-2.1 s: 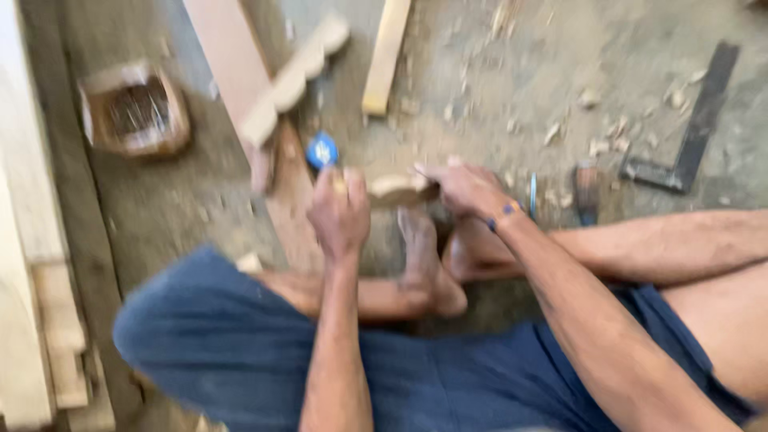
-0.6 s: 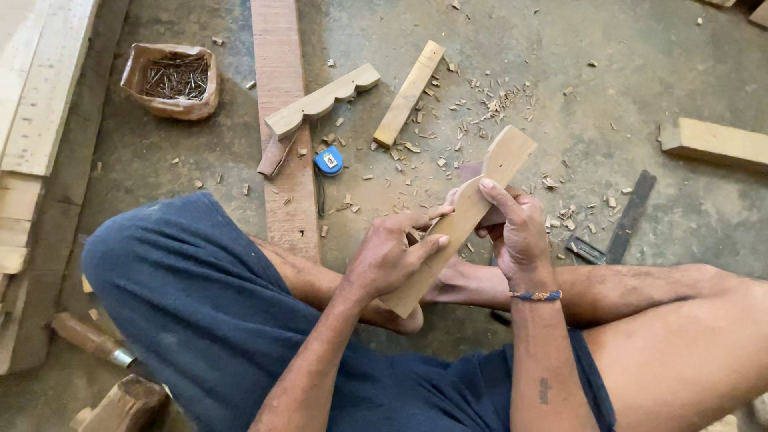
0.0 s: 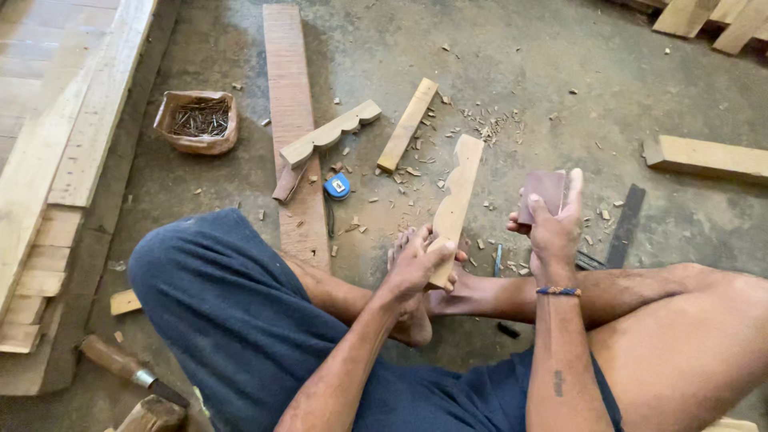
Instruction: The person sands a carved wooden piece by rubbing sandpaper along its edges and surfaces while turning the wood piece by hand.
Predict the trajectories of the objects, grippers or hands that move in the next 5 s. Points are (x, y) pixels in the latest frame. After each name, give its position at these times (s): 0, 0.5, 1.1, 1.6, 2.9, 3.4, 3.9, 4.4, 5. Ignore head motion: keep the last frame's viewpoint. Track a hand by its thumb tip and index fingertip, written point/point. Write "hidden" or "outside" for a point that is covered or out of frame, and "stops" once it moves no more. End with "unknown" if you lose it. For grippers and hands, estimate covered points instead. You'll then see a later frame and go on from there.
scalloped carved wooden piece: (455, 210) (454, 216) (441, 261) (431, 250) (427, 251) (428, 261) (425, 265) (424, 269) (426, 256)
folded brown sandpaper: (542, 196) (567, 190) (502, 223) hidden (430, 241) (429, 242) (423, 234) (424, 242) (420, 244)
left hand: (452, 243)/(451, 230) (432, 243)/(438, 234) (430, 270)/(439, 280) (422, 269)/(429, 279) (416, 266)/(423, 277) (416, 275)/(422, 287) (416, 279)/(424, 291) (399, 259)/(424, 287) (391, 248)/(422, 281)
right hand: (534, 198)/(565, 169) (561, 191)/(563, 188) (503, 232)/(499, 204) (454, 255)/(439, 224) (446, 277)/(428, 243) (447, 277)/(429, 242) (443, 255)/(422, 228) (439, 263)/(417, 235) (434, 277)/(416, 244)

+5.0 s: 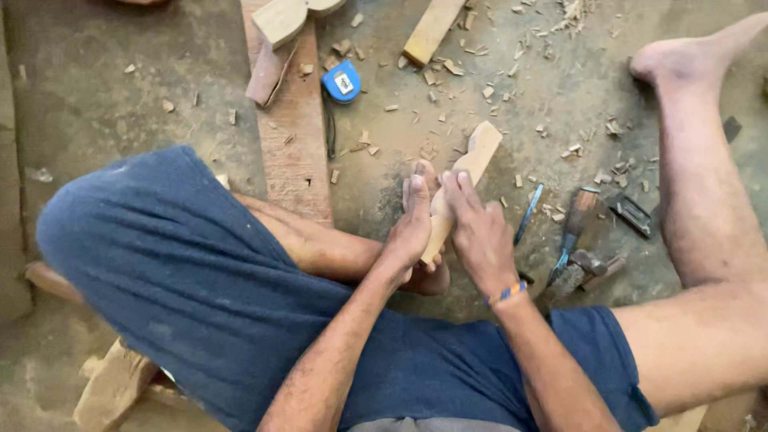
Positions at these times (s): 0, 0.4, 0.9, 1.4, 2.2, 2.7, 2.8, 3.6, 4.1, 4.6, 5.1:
scalloped carved wooden piece: (454, 192) (454, 195) (454, 197) (499, 167) (515, 214) (463, 196) (458, 191) (460, 198) stops
folded brown sandpaper: (451, 180) (452, 187) (482, 139) (520, 197) (548, 176) (533, 170) (484, 178) (483, 167) (494, 130) (491, 131) (474, 171)
left hand: (413, 183)/(441, 216) (414, 184)/(441, 222) (443, 217)/(442, 232) (491, 225)/(489, 214) (454, 207)/(450, 174) (453, 233)/(445, 230) (465, 223)/(454, 225) (458, 228)/(453, 232) (452, 222)/(449, 231) (449, 215)/(446, 228) (452, 218)/(450, 233)
right hand: (463, 226)/(447, 181) (466, 228)/(449, 184) (488, 165)/(480, 128) (545, 180)/(515, 168) (553, 186)/(529, 163) (534, 191)/(532, 156) (496, 209)/(486, 168) (494, 204)/(472, 166) (505, 167)/(489, 122) (504, 173)/(483, 129) (488, 208)/(466, 166)

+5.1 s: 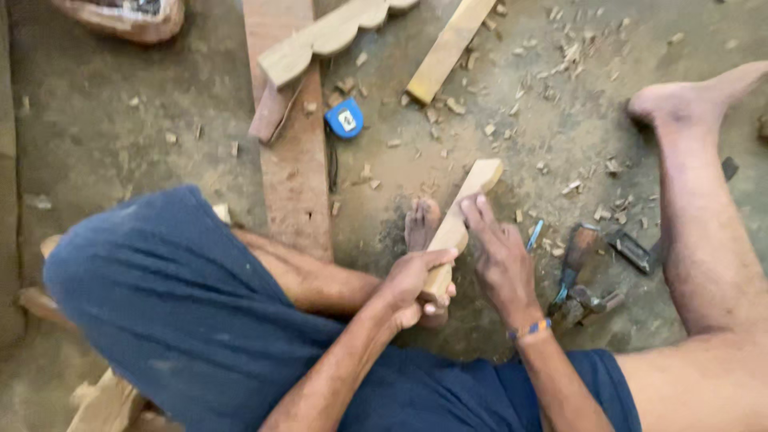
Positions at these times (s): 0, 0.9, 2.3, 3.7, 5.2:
scalloped carved wooden piece: (454, 229) (460, 222) (486, 199) (462, 193) (455, 196)
folded brown sandpaper: (472, 204) (467, 219) (535, 204) (469, 195) (471, 180)
left hand: (451, 251)/(450, 265) (461, 275)/(445, 250) (474, 255)/(470, 238) (443, 243)/(436, 202) (439, 247)/(431, 196)
right hand: (488, 241)/(463, 200) (495, 255)/(464, 211) (538, 207)/(529, 178) (467, 214)/(465, 195) (474, 211)/(472, 182)

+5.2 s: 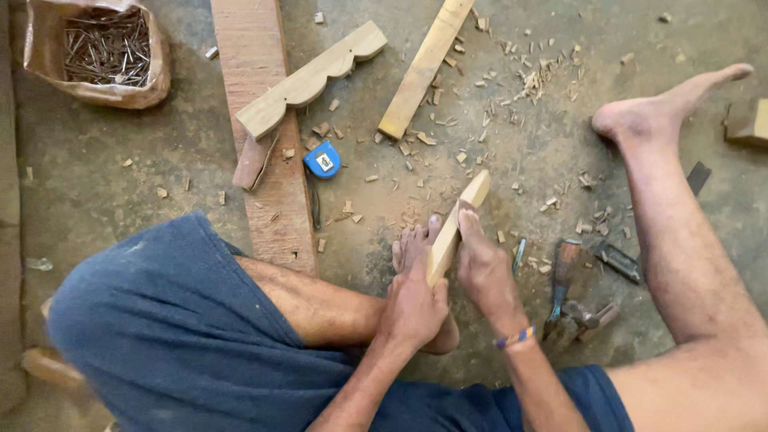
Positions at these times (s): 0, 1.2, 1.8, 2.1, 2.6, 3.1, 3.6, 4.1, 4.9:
scalloped carved wooden piece: (450, 232) (441, 237) (452, 235) (450, 238) (451, 239) (449, 239) (444, 240) (446, 237) (429, 223)
folded brown sandpaper: (466, 214) (546, 173) (474, 206) (471, 200) (468, 220) (465, 218) (462, 226) (463, 186) (542, 215)
left hand: (441, 283)/(427, 234) (405, 259)/(420, 273) (422, 261)/(432, 279) (421, 261)/(430, 278) (421, 264)/(437, 265) (427, 255)/(441, 263) (415, 262)/(429, 273) (421, 266)/(450, 264) (404, 253)/(388, 239)
right hand: (472, 243)/(466, 216) (555, 197)/(544, 161) (479, 240)/(469, 202) (474, 228)/(465, 194) (482, 254)/(461, 212) (482, 259)/(457, 216) (476, 269)/(455, 228) (474, 207)/(452, 176) (545, 222)/(540, 213)

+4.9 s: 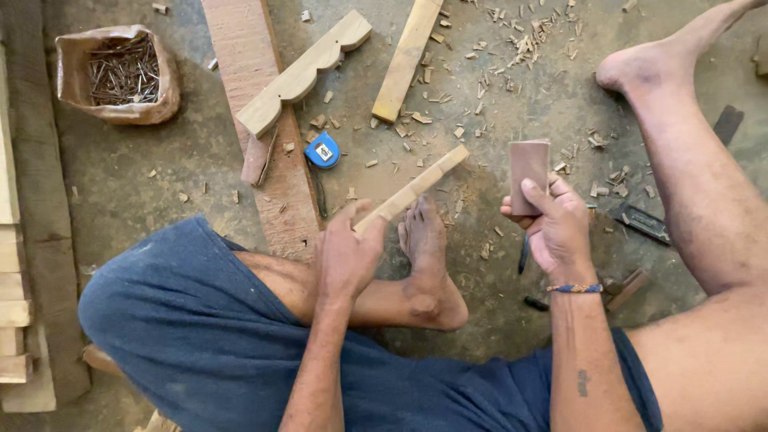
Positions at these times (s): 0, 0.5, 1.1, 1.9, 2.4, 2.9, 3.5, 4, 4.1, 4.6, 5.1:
scalloped carved wooden piece: (410, 191) (404, 180) (408, 183) (401, 192) (387, 195) (387, 205) (393, 210) (397, 210) (393, 199) (399, 200) (398, 189)
folded brown sandpaper: (528, 175) (436, 178) (441, 199) (476, 204) (409, 188) (412, 190) (405, 207) (405, 194) (406, 205) (408, 179) (413, 182)
left hand: (386, 221)/(374, 210) (366, 183)/(361, 196) (363, 186)/(360, 195) (358, 183)/(359, 200) (356, 185)/(365, 207) (351, 183)/(362, 204) (366, 189)/(373, 202) (377, 199)/(378, 212) (372, 189)/(373, 201) (372, 186)/(375, 205) (370, 169)/(376, 195)
right hand: (530, 181)/(528, 174) (433, 180)/(448, 162) (434, 205)/(443, 176) (470, 185)/(491, 166) (403, 192)/(407, 176) (400, 195)/(402, 180) (402, 194)/(405, 184) (404, 177)/(408, 178) (406, 193)/(407, 198) (407, 161)/(409, 155) (404, 191)/(404, 171)

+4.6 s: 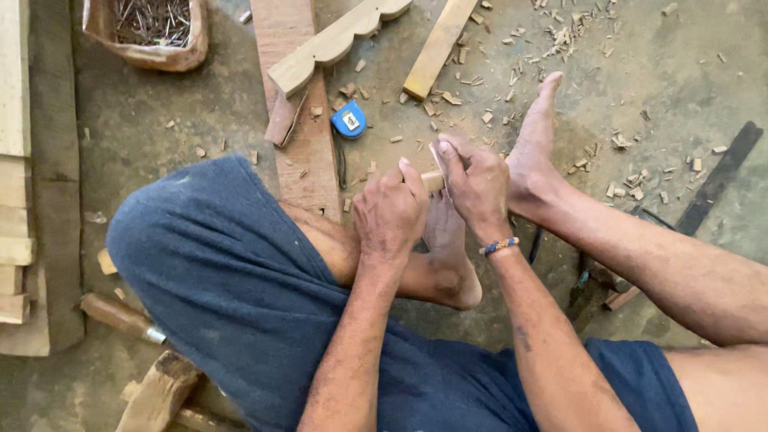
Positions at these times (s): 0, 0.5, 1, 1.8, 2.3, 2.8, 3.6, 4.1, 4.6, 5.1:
scalloped carved wooden piece: (432, 180) (432, 169) (432, 171) (430, 178) (436, 169) (435, 168) (448, 155) (452, 158) (459, 146) (454, 143)
folded brown sandpaper: (440, 161) (451, 162) (443, 140) (451, 156) (455, 161) (451, 141) (474, 153) (473, 156) (484, 139) (481, 161)
left hand: (408, 163)/(405, 183) (408, 146)/(407, 174) (416, 156)/(414, 182) (400, 160)/(401, 187) (390, 151)/(395, 177) (389, 154)/(388, 181) (390, 145)/(393, 173) (407, 139)/(406, 163) (432, 153)/(425, 169) (417, 146)/(412, 163)
right hand: (443, 142)/(443, 137) (440, 171)/(443, 151) (436, 151)/(439, 132) (445, 157)/(444, 147) (451, 156)/(450, 147) (449, 153)/(447, 139) (471, 151)/(470, 139) (471, 146)/(466, 144) (481, 128)/(479, 145) (477, 159)/(474, 146)

